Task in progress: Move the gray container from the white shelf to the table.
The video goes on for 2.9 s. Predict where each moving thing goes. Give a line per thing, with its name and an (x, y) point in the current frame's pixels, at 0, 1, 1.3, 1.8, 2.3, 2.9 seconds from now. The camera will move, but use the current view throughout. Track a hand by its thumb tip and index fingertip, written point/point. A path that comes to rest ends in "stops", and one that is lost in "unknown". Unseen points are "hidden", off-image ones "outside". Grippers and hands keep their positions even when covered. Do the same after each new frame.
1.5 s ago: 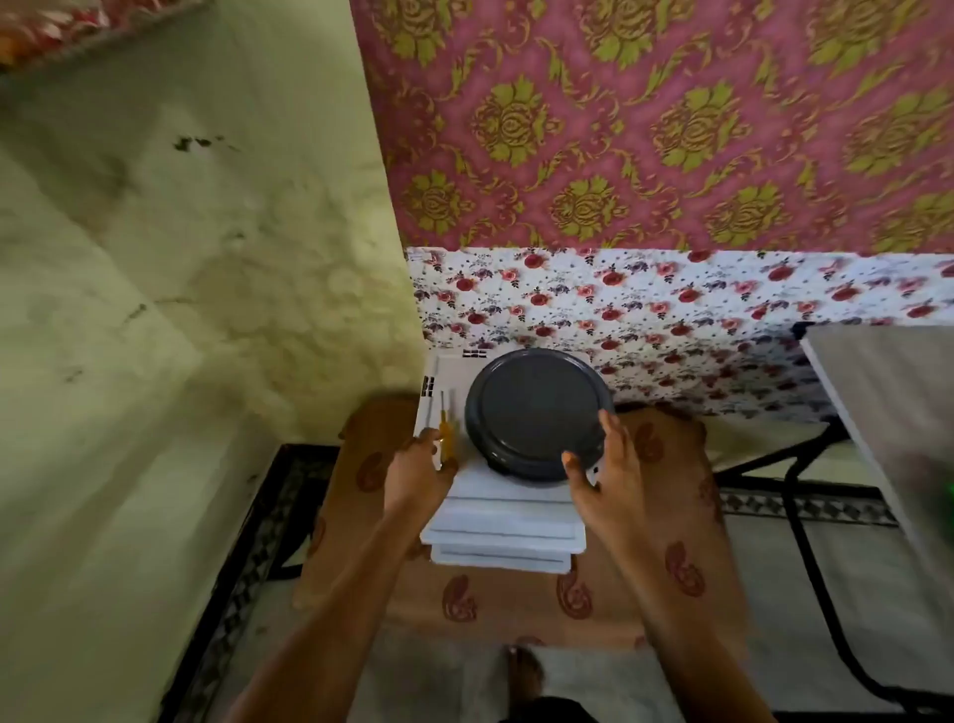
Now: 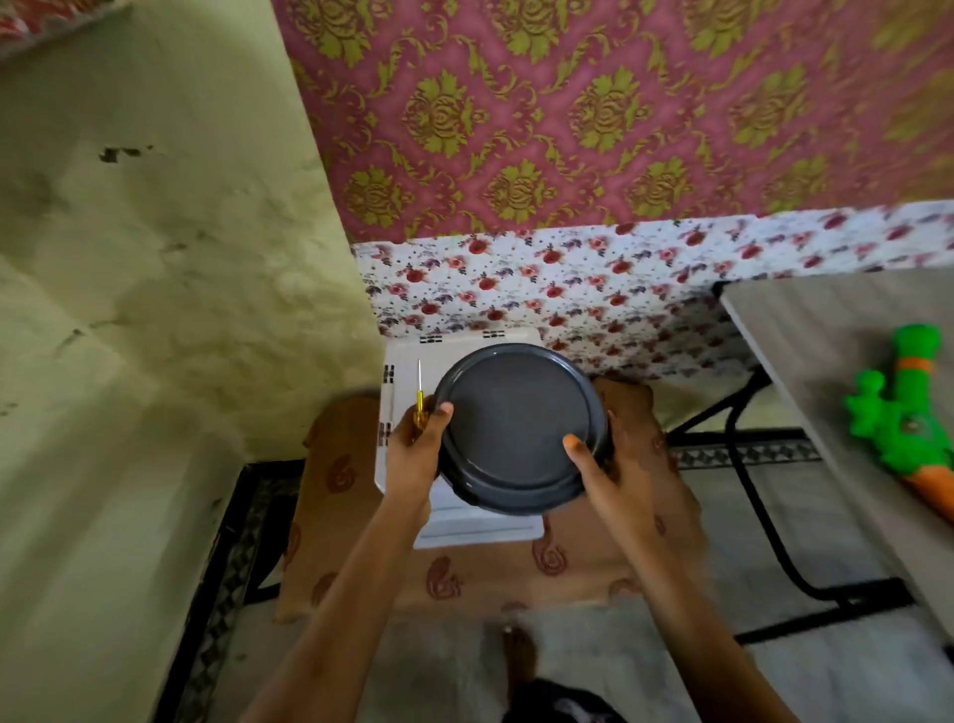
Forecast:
round gray lidded container: (519, 426) outside outside outside outside outside
small yellow screwdriver: (420, 402) (916, 463) outside outside outside outside
left hand: (448, 404)/(446, 406) (949, 476)/(949, 495) outside outside outside outside
right hand: (572, 442)/(592, 412) outside outside outside outside outside

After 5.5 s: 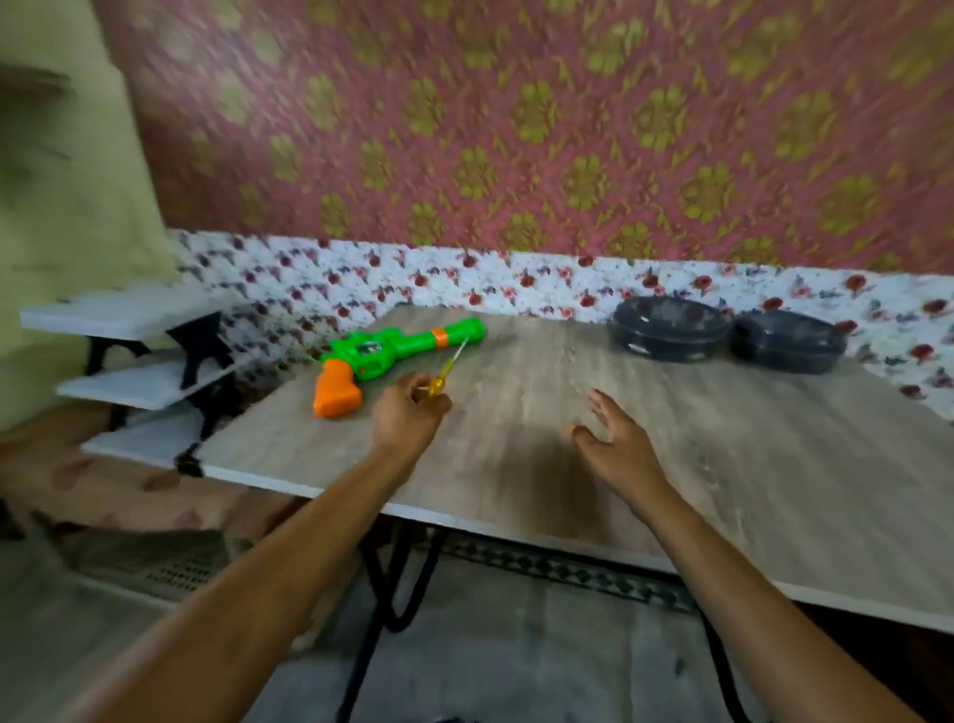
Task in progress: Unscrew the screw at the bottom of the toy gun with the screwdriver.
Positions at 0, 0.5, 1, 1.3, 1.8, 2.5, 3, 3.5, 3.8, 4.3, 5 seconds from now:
small yellow screwdriver: (444, 373) (334, 338) (376, 361) (466, 390) (548, 393) (534, 343) (538, 330) (527, 348) (537, 354) (533, 356) (525, 353)
green and orange toy gun: (379, 349) (379, 349) (406, 357) (496, 385) (603, 407) (590, 323) (597, 323) (619, 319) (604, 310) (600, 310) (613, 313)
left hand: (445, 393)/(439, 386) (335, 353)/(337, 334) (375, 368)/(376, 368) (467, 397)/(470, 385) (556, 408)/(552, 411) (553, 361)/(539, 333) (548, 352)/(532, 318) (532, 354)/(525, 330) (560, 367)/(554, 359) (559, 366)/(555, 362) (539, 356)/(516, 324)
right hand: (567, 421)/(584, 384) (402, 380)/(425, 351) (421, 375)/(444, 348) (511, 410)/(533, 378) (610, 447)/(626, 432) (569, 404)/(604, 348) (558, 404)/(581, 357) (584, 399)/(581, 374) (579, 389)/(575, 364) (571, 388)/(579, 356) (581, 390)/(582, 360)

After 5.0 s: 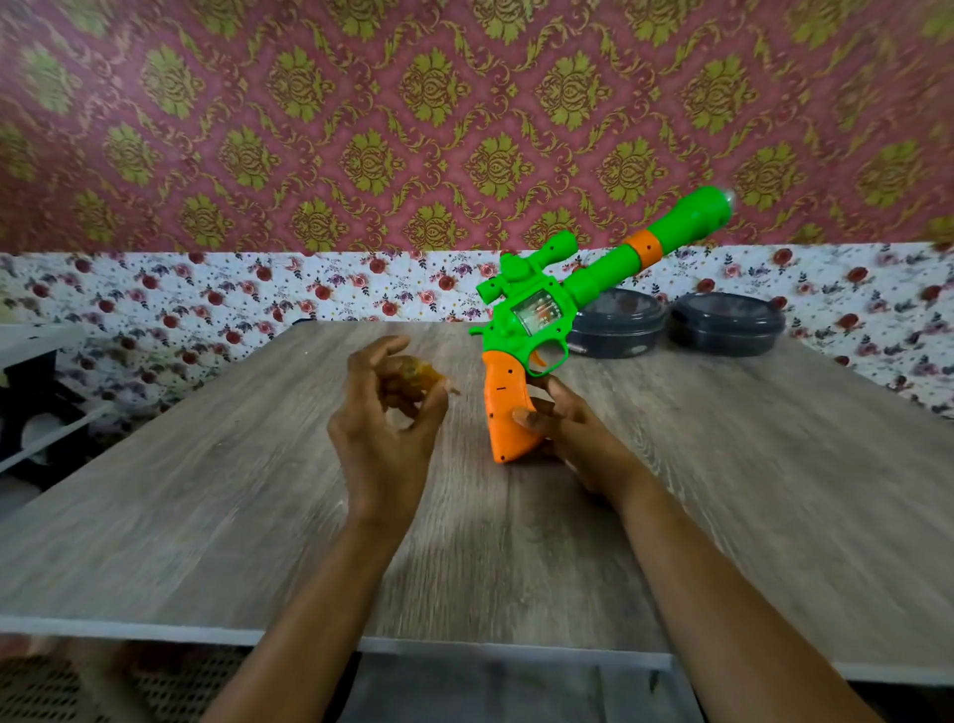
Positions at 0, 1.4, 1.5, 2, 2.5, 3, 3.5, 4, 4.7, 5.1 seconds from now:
small yellow screwdriver: (425, 376) (462, 391) (463, 391) (484, 394) (478, 397) (475, 397) (481, 389) (467, 393) stops
left hand: (445, 377)/(405, 336) (473, 395)/(456, 363) (473, 394)/(456, 362) (465, 390)/(470, 353) (475, 386)/(474, 362) (491, 393)/(474, 376) (477, 390)/(476, 348) (469, 383)/(468, 350) (464, 382)/(462, 345) (483, 392)/(459, 374)

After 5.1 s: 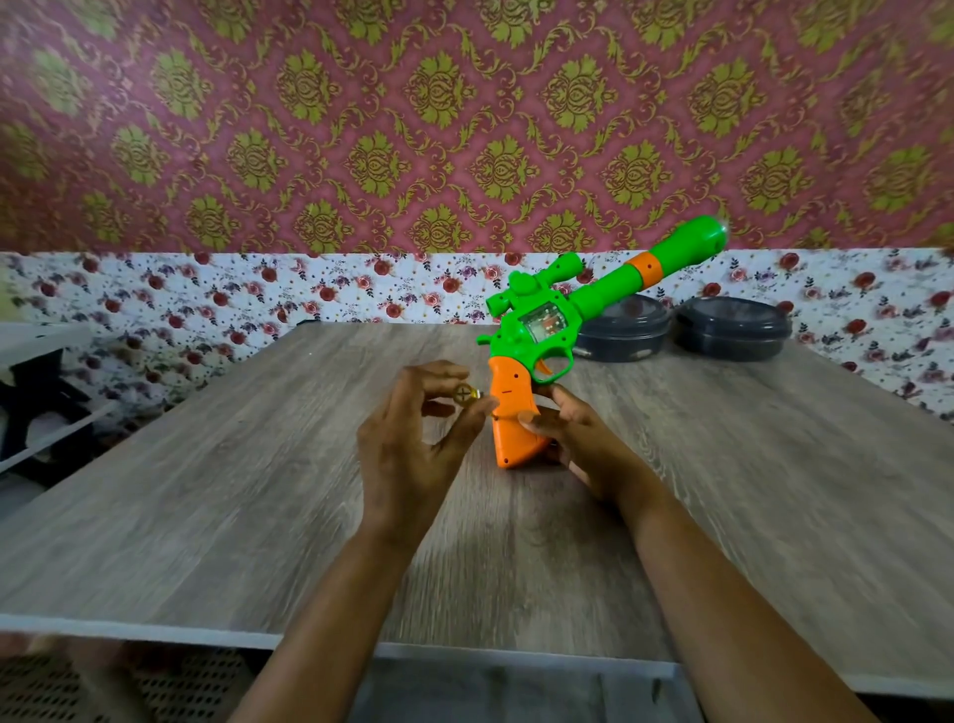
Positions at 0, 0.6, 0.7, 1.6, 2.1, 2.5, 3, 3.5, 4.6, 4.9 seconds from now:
left hand: (487, 394)/(463, 376) (477, 391)/(479, 358) (486, 394)/(465, 377) (485, 393)/(454, 381) (485, 389)/(472, 361) (479, 386)/(477, 366) (491, 396)/(473, 381) (460, 397)/(479, 351) (486, 396)/(467, 381) (480, 396)/(481, 361)

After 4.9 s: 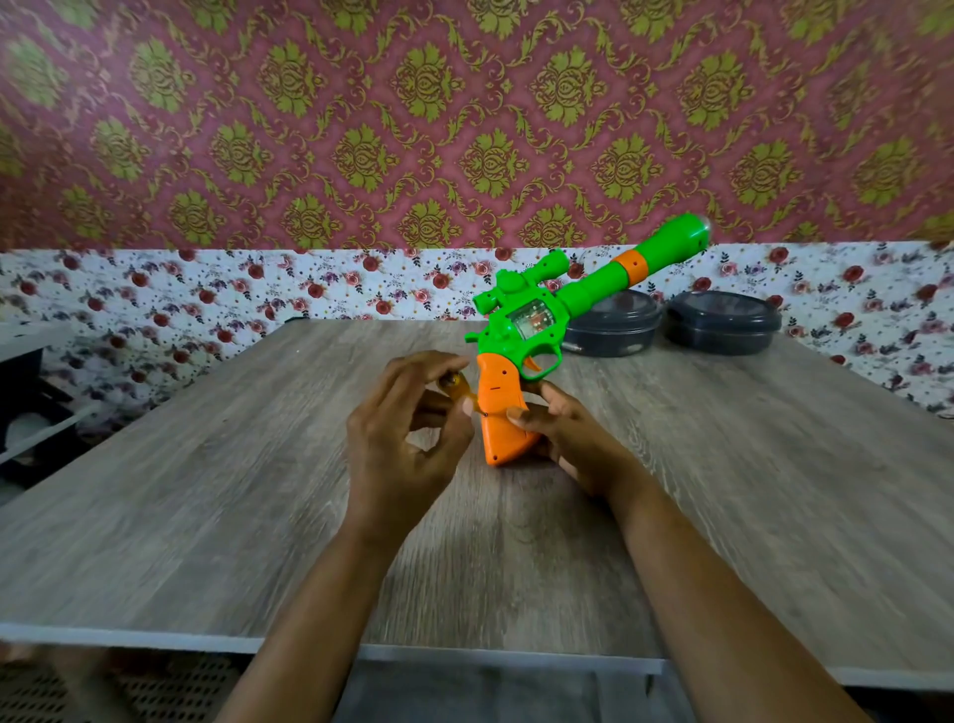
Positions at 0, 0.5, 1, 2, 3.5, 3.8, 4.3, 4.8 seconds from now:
small yellow screwdriver: (461, 389) (443, 398) (455, 383) (447, 391) (445, 385) (456, 388) (446, 392) (451, 383)
left hand: (467, 392)/(467, 356) (463, 390)/(421, 389) (465, 382)/(456, 352) (463, 393)/(436, 379) (460, 381)/(436, 364) (433, 388)/(447, 336) (468, 386)/(445, 370) (461, 387)/(446, 363)

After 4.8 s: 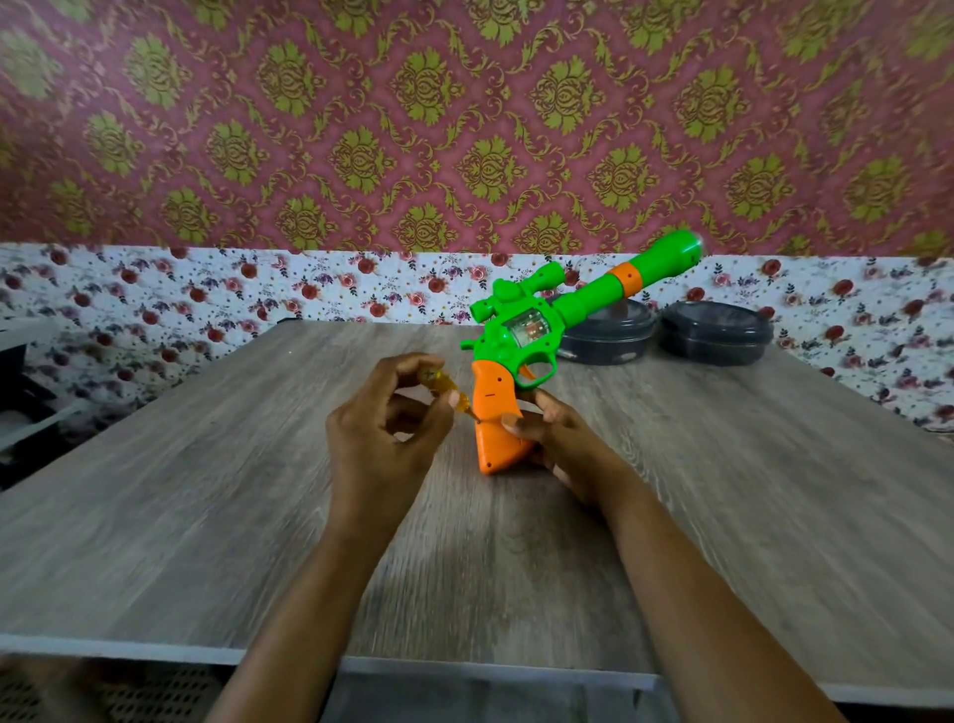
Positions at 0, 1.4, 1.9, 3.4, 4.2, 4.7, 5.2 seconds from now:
small yellow screwdriver: (446, 389) (321, 350) (432, 448) (413, 357) (435, 383) (447, 390) (445, 390)
green and orange toy gun: (532, 326) (533, 318) (449, 288) (565, 332) (543, 326) stops
left hand: (455, 393)/(441, 368) (326, 350)/(336, 341) (458, 423)/(477, 412) (432, 366)/(441, 346) (423, 372)/(399, 335) (442, 385)/(428, 341) (454, 386)/(431, 349)
right hand: (500, 420)/(494, 389) (494, 415)/(496, 382) (478, 398)/(479, 348) (513, 407)/(518, 377) (497, 422)/(497, 392) stops

